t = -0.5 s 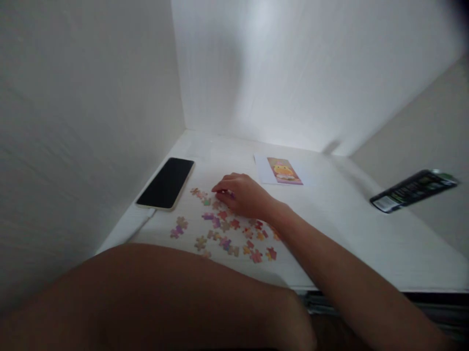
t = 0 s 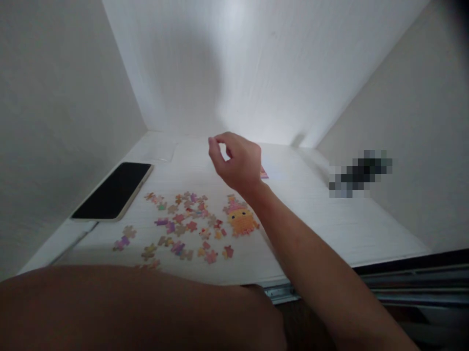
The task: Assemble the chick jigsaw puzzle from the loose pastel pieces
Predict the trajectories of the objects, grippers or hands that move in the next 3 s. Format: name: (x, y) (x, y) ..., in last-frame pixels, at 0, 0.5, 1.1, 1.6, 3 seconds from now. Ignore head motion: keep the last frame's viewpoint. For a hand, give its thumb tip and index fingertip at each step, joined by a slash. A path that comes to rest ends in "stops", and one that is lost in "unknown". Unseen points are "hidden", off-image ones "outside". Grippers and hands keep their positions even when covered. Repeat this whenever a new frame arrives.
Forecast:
left hand: outside/(258, 347) (318, 242)/(300, 200) (303, 210)/(284, 210) (300, 215)/(303, 194) (298, 217)/(300, 202)
right hand: (212, 142)/(212, 150) (309, 98)/(292, 140) (301, 96)/(282, 144) (274, 100)/(271, 139) (259, 106)/(258, 141)

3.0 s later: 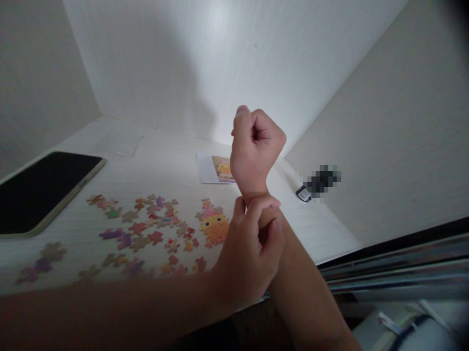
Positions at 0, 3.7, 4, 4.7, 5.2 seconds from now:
left hand: (276, 224)/(278, 208) (270, 218)/(278, 188) (272, 216)/(281, 198) (274, 213)/(281, 208) (274, 213)/(281, 208)

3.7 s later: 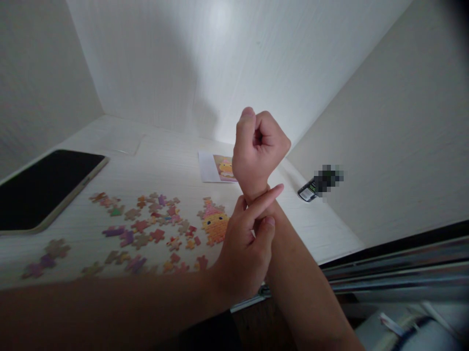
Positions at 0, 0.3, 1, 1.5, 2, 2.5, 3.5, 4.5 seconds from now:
left hand: (273, 217)/(281, 187) (275, 215)/(284, 197) (277, 212)/(284, 207) stops

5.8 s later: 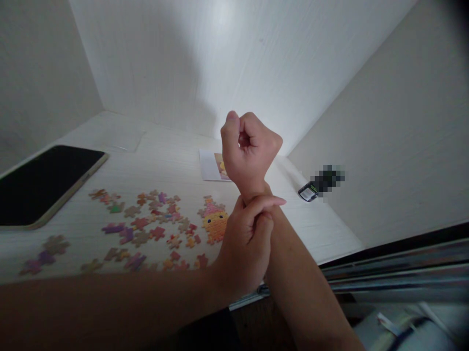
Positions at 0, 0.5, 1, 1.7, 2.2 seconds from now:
right hand: (233, 112)/(235, 147) (233, 112)/(230, 146) (234, 112)/(229, 145) (230, 113)/(228, 144) (232, 114)/(225, 144)

